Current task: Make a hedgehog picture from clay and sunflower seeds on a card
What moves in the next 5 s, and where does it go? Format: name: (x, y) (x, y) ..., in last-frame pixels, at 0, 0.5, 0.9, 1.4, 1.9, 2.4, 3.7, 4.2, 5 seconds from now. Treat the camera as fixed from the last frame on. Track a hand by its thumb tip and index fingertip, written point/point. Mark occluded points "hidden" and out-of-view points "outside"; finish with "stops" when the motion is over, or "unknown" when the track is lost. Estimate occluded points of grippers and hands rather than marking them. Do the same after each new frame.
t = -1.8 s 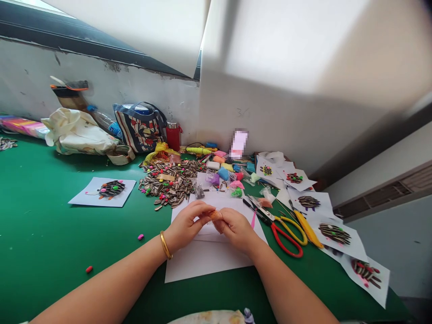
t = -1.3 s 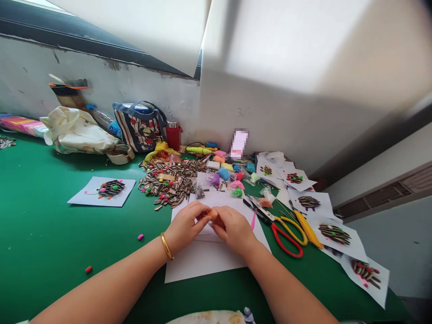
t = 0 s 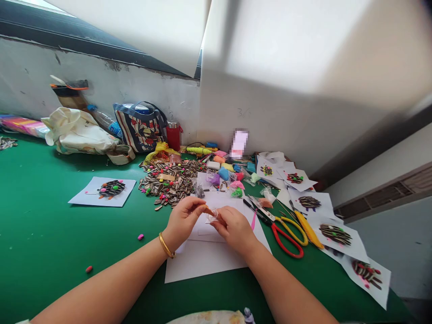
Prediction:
orange clay piece: (206, 210) (201, 210) (198, 207) (197, 204) (200, 209) (194, 205) hidden hidden (208, 221)
small plastic bag of orange clay: (214, 216) (214, 219) (213, 220) (213, 221) (215, 219) (214, 217) (257, 206) stops
left hand: (205, 207)/(205, 204) (209, 215)/(206, 206) (199, 204)/(203, 195) (203, 205)/(205, 201) (207, 212)/(208, 205) (199, 206)/(203, 199) (204, 216)/(212, 202) unknown
right hand: (213, 221)/(217, 222) (211, 225)/(215, 226) (210, 227)/(218, 230) (209, 229)/(216, 232) (210, 224)/(216, 229) (211, 223)/(214, 225) unknown

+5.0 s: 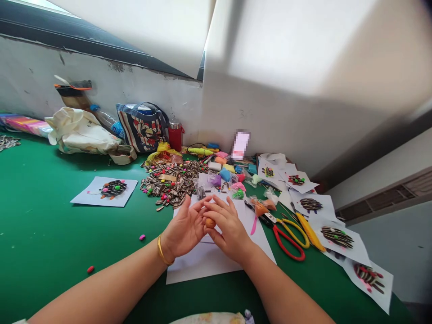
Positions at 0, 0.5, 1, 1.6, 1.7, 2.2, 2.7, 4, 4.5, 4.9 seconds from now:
left hand: (193, 196)/(213, 198) (215, 219)/(218, 218) (215, 216)/(214, 212) (215, 218)/(218, 212) (214, 218)/(216, 216) (214, 219)/(217, 209) (213, 217)/(215, 208) (213, 217)/(214, 215) (212, 216)/(213, 208) (213, 218)/(214, 215)
right hand: (209, 229)/(203, 217) (214, 225)/(212, 209) (210, 227)/(215, 200) (212, 221)/(211, 221) stops

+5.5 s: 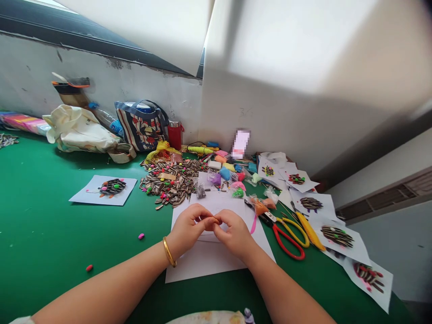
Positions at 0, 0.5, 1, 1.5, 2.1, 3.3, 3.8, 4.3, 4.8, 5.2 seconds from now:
left hand: (213, 219)/(213, 218) (215, 219)/(213, 222) (212, 216)/(213, 218) (209, 214)/(213, 207) (210, 215)/(216, 209) (214, 218)/(214, 212) stops
right hand: (213, 223)/(212, 227) (213, 226)/(212, 229) (215, 222)/(213, 222) (217, 219)/(218, 214) (218, 219)/(218, 210) (214, 221)/(212, 223) (215, 222)/(212, 225) (214, 223)/(212, 222) stops

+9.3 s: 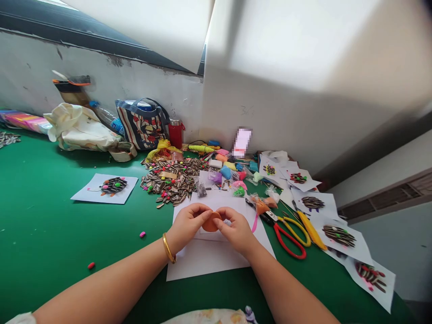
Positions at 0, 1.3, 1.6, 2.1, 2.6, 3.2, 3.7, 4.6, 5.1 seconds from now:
left hand: (213, 212)/(212, 214) (216, 213)/(215, 215) (215, 214)/(216, 215) (214, 212)/(214, 215) (216, 217)/(215, 218) (214, 212)/(217, 210) (215, 213)/(215, 213) (212, 208)/(215, 206) (217, 220)/(214, 209)
right hand: (215, 220)/(213, 219) (216, 221)/(211, 206) (219, 218)/(211, 208) (220, 217)/(215, 206) (219, 218)/(211, 212) (220, 218)/(216, 202) (217, 220)/(215, 201) (217, 224)/(217, 198) (218, 220)/(218, 198)

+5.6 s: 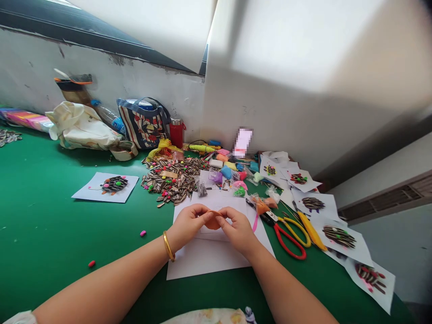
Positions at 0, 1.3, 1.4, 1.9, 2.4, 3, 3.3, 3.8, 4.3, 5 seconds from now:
orange clay piece: (213, 221) (218, 213) (217, 214) (217, 213) (218, 215) (215, 220) (213, 225) (212, 227) (218, 219) (219, 221)
left hand: (216, 213)/(214, 216) (217, 215)/(216, 212) (217, 217)/(215, 214) (216, 215)/(213, 215) (215, 212)/(212, 214) (215, 213)/(212, 212) (217, 216)/(215, 214) (216, 217)/(219, 215) (216, 214)/(214, 211) (219, 221)/(216, 218)
right hand: (219, 217)/(215, 218) (221, 213)/(218, 209) (220, 214)/(218, 210) (218, 217)/(218, 210) (217, 218)/(215, 213) (218, 216)/(212, 220) (216, 220)/(215, 231) (216, 218)/(214, 228) (216, 218)/(214, 219) (219, 215)/(217, 214)

